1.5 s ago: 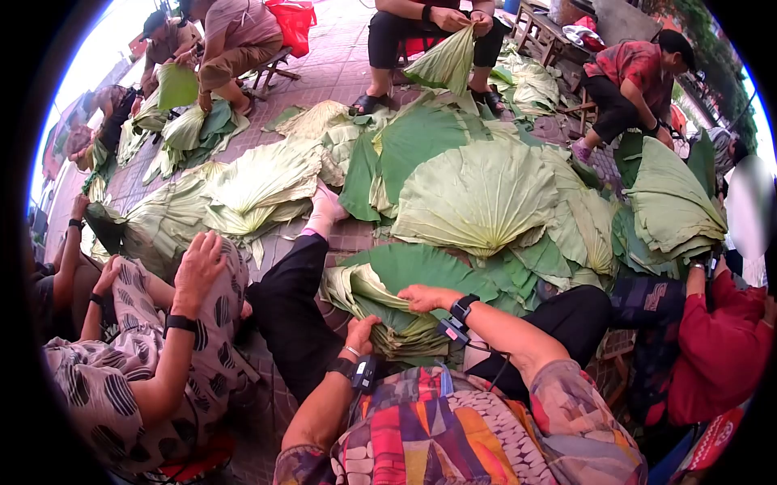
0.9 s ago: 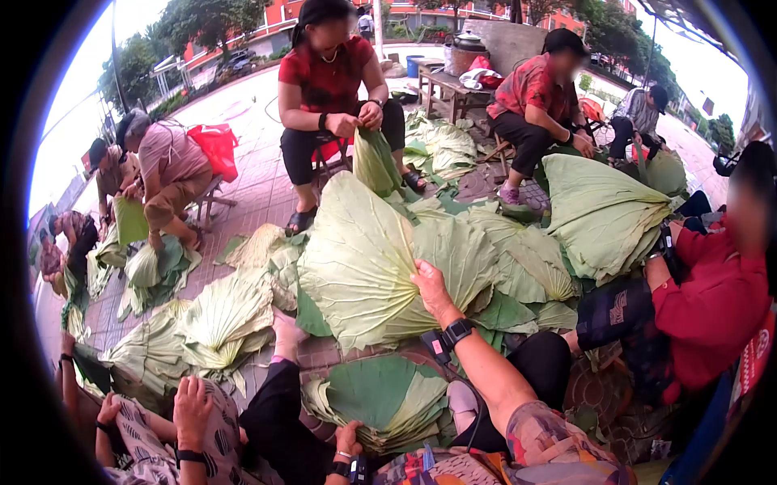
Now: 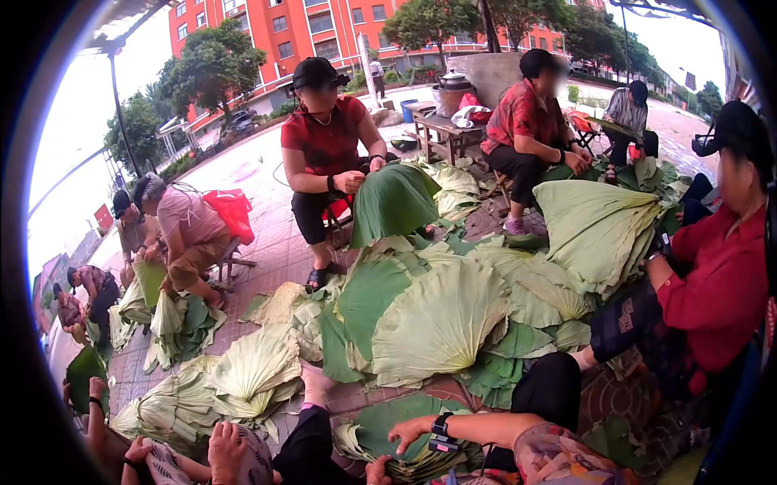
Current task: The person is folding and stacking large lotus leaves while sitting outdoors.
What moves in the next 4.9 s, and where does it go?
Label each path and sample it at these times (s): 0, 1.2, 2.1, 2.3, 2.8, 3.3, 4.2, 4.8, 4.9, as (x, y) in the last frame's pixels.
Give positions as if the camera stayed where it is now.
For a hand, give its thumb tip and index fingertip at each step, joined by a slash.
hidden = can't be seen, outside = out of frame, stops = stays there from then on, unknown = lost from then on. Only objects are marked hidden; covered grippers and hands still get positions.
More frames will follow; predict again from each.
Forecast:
folded lotus leaf: hidden (369, 364) (440, 320) (439, 321) (439, 321) (439, 321) (439, 321) hidden hidden
folded lotus leaf: hidden hidden hidden hidden hidden hidden (376, 327) (433, 325) (430, 329)
left hand: (384, 455)/(391, 457) (331, 456)/(332, 458) (336, 454)/(334, 451) (387, 454)/(383, 451) (386, 449)/(387, 445) stops
right hand: (403, 454)/(390, 441) (398, 332)/(388, 323) (443, 365)/(449, 359) (414, 394)/(414, 391) (403, 449)/(397, 445) (400, 455)/(393, 446) (417, 324)/(409, 317) (449, 347)/(456, 334) (428, 360)/(431, 349)

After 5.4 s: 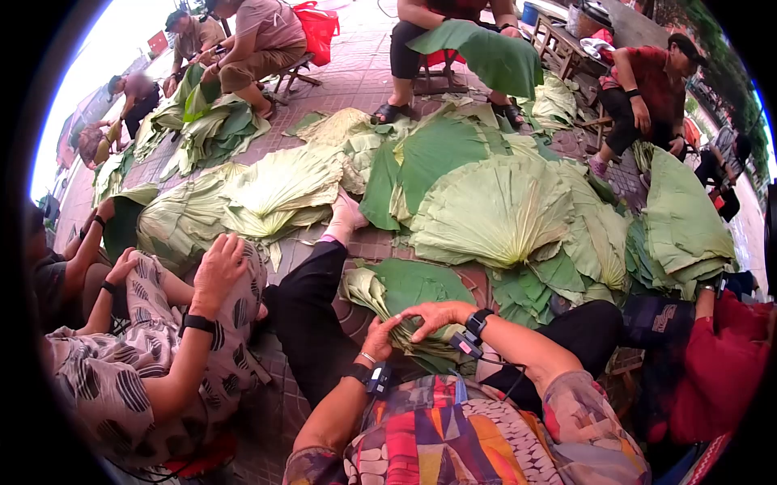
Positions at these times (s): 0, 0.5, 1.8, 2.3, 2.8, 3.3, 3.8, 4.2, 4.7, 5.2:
folded lotus leaf: hidden (416, 307) (381, 318) (401, 318) (434, 162) (490, 208) (487, 214) stops
folded lotus leaf: hidden hidden hidden hidden hidden hidden hidden (390, 315) (405, 312) (448, 174)
right hand: (414, 337)/(401, 316) (432, 290)/(416, 286) (405, 339)/(400, 323) (422, 309)/(413, 307) (489, 197)/(482, 180) (500, 239)/(508, 229) (411, 340)/(403, 325) (415, 315)/(412, 314) (415, 305)/(411, 301) (497, 191)/(494, 184)

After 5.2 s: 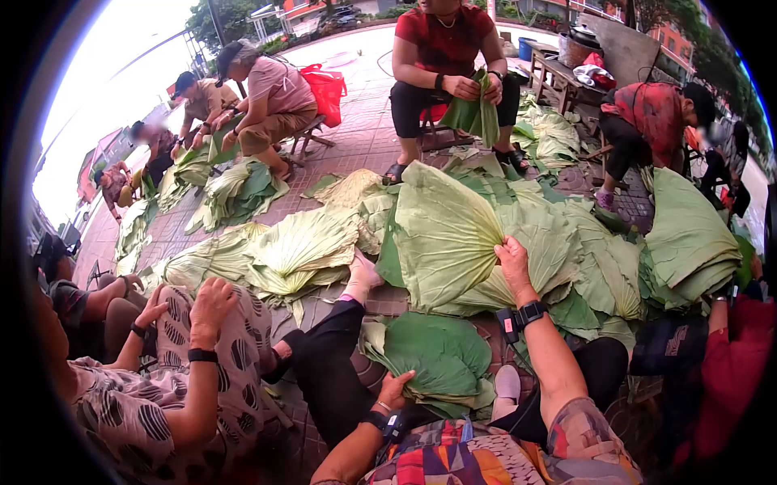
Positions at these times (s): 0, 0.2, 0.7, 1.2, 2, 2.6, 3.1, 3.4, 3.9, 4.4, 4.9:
stack of green lotus leaves: (431, 358) (434, 361) (433, 360) (429, 358) (421, 372) (422, 370) (415, 367) (415, 367) (424, 381) (424, 379) (426, 372)
folded lotus leaf: (447, 236) (499, 239) (500, 259) (500, 259) (500, 259) hidden hidden hidden hidden hidden hidden
folded lotus leaf: hidden hidden hidden hidden (432, 308) (497, 236) (494, 255) stops
folded lotus leaf: hidden hidden hidden hidden hidden hidden hidden hidden (399, 362) (401, 361) (424, 237)
left hand: (413, 371)/(409, 362) (414, 372)/(410, 363) (410, 368)/(410, 363) (406, 367)/(407, 365) (408, 368)/(405, 363) (408, 368)/(406, 363) (399, 362)/(406, 364) (398, 360)/(406, 364) (408, 367)/(407, 364) stops
right hand: (497, 246)/(493, 239) (522, 263)/(527, 255) (458, 321)/(459, 311) (415, 390)/(417, 373) (460, 285)/(453, 282) (501, 287)/(509, 277) (411, 387)/(406, 369) (411, 394)/(404, 372) (426, 372)/(419, 373) (428, 365)/(421, 361) (488, 248)/(481, 238)

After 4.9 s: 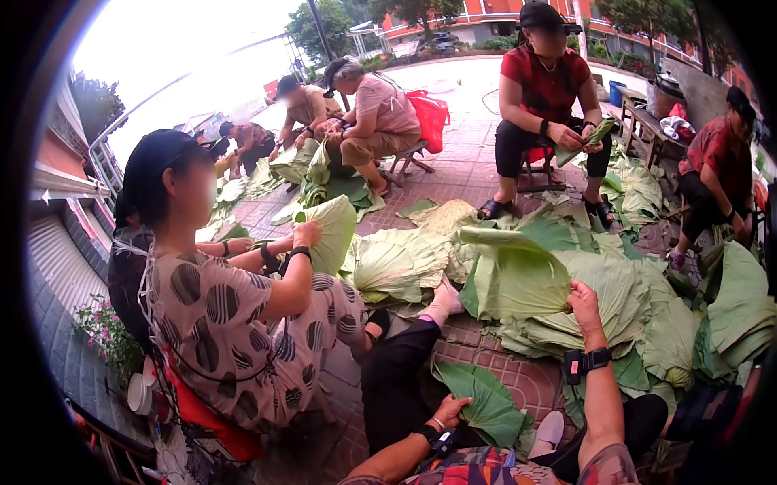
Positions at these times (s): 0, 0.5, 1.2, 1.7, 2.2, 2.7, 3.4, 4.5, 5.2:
folded lotus leaf: (516, 274) (574, 298) stops
folded lotus leaf: hidden hidden hidden (487, 364) (544, 271) (579, 303) (583, 305) stops
right hand: (569, 294)/(565, 283) (577, 339)/(582, 333) (467, 415)/(467, 401) (513, 357)/(504, 353) (596, 291)/(597, 277) (575, 338)/(583, 335) (576, 338)/(583, 337) (574, 333)/(576, 337) (588, 325)/(586, 329)

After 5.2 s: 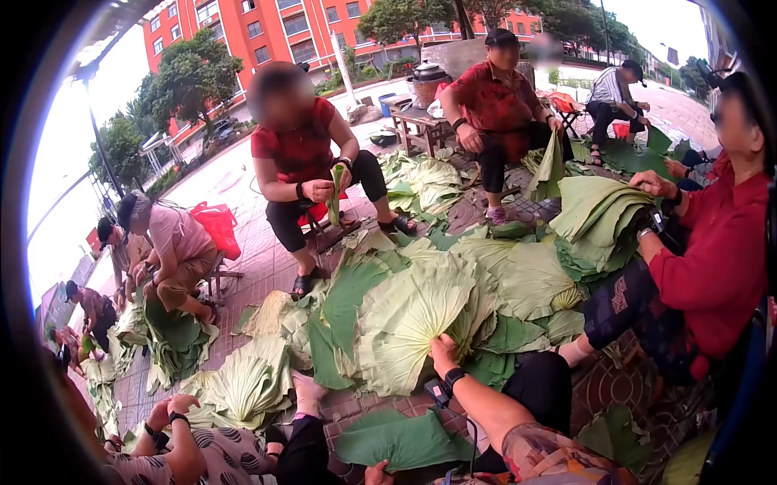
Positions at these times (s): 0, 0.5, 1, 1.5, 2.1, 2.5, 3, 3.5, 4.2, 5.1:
stack of green lotus leaves: (401, 440) (394, 444) (409, 453) (409, 448) (400, 440) (401, 441) (402, 440) (403, 440) (403, 447) (398, 440)
folded lotus leaf: (395, 334) (395, 334) (395, 334) (395, 334) (407, 319) (410, 315) (416, 309) (412, 314) (345, 425) (371, 434)
folded lotus leaf: (415, 321) (332, 351) (378, 434) (385, 435) (390, 432) (392, 433) (391, 433) (395, 433) hidden hidden
left hand: (384, 463)/(386, 459) (383, 455)/(380, 447) (358, 453)/(376, 446) (375, 453)/(383, 452) (382, 455)/(385, 453) (376, 455)/(383, 453) (374, 453)/(379, 449) (377, 453)/(381, 449) (358, 453)/(376, 446) (377, 454)/(379, 450)
right hand: (432, 337)/(433, 341) (362, 390)/(358, 385) (387, 462)/(382, 455) (381, 464)/(378, 454) (439, 352)/(449, 340) (440, 343)/(447, 339) (434, 339)/(440, 339) (425, 343)/(429, 344) (376, 436)/(374, 434) (406, 368)/(408, 359)

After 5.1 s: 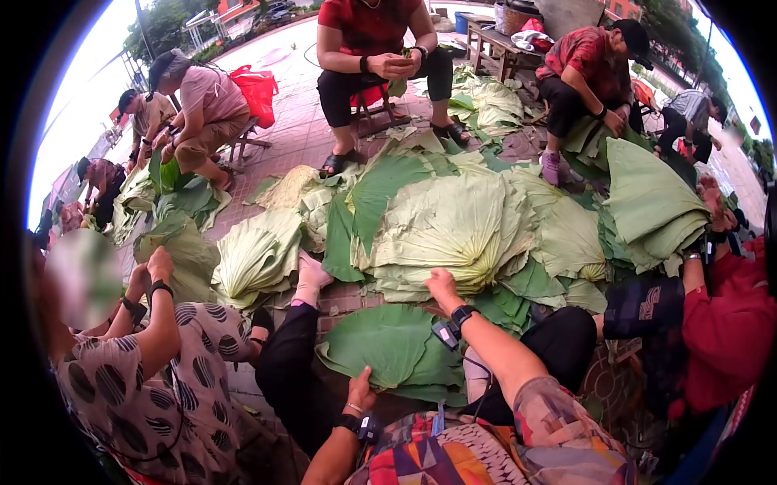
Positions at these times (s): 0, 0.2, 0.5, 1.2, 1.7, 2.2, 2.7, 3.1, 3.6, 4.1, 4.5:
stack of green lotus leaves: (395, 355) (397, 354) (395, 352) (392, 354) (386, 353) (388, 345) (389, 341) stops
folded lotus leaf: (452, 227) (452, 225) (453, 219) (411, 219) (358, 337) (363, 340) (371, 340) (367, 337) (369, 339) stops
left hand: (369, 365)/(370, 361) (371, 365)/(370, 361) (372, 367)/(373, 363) (371, 365)/(371, 361) (351, 361)/(369, 360) (352, 361)/(369, 361) (355, 362)/(371, 364) (356, 363)/(369, 364) (365, 358)/(373, 365) stops
right hand: (427, 278)/(431, 270) (460, 265)/(469, 257) (465, 256)/(473, 256) (414, 255)/(413, 246) (381, 370)/(368, 367) (375, 375)/(374, 372) (376, 380)/(376, 374) (378, 367)/(380, 365) (379, 375)/(380, 373) stops

